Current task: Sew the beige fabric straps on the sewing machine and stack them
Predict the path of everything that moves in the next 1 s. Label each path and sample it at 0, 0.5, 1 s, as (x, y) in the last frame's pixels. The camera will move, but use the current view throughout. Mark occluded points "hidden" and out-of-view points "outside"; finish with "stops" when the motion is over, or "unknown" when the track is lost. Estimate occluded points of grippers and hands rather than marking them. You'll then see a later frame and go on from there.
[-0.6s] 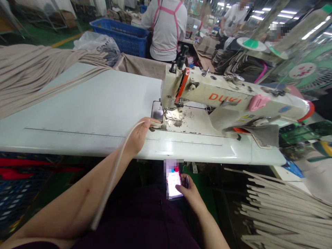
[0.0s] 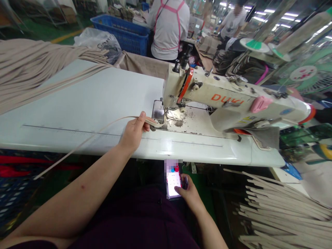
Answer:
beige fabric strap: (99, 132) (133, 113) (131, 112)

